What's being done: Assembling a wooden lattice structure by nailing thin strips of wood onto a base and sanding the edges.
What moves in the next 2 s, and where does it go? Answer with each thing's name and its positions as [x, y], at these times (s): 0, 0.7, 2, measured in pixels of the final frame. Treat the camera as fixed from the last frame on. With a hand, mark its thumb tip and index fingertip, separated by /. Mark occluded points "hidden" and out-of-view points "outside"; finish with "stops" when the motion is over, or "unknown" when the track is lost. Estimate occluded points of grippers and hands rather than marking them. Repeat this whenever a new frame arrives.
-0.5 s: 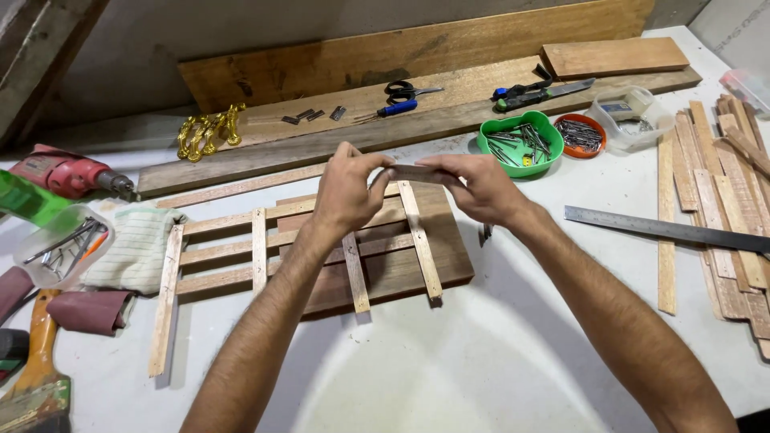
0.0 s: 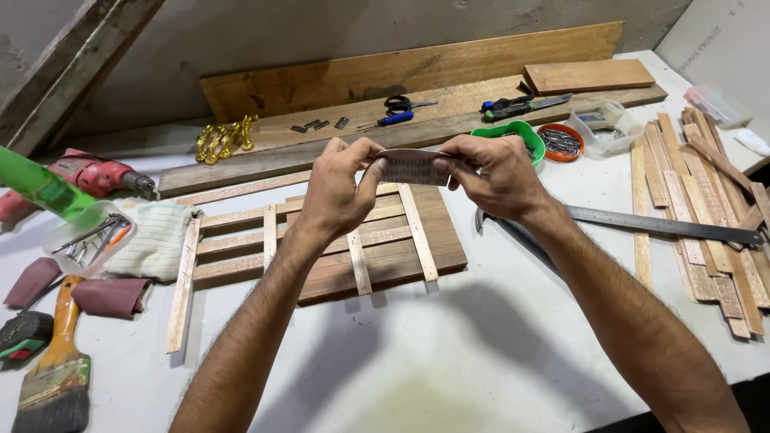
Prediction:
folded sandpaper piece: [411, 167] [334, 197] [80, 331]
left hand: [382, 163]/[384, 163] [333, 207]/[309, 187] [74, 335]/[32, 309]
right hand: [439, 165]/[433, 159] [362, 189]/[360, 187] [117, 311]/[133, 292]

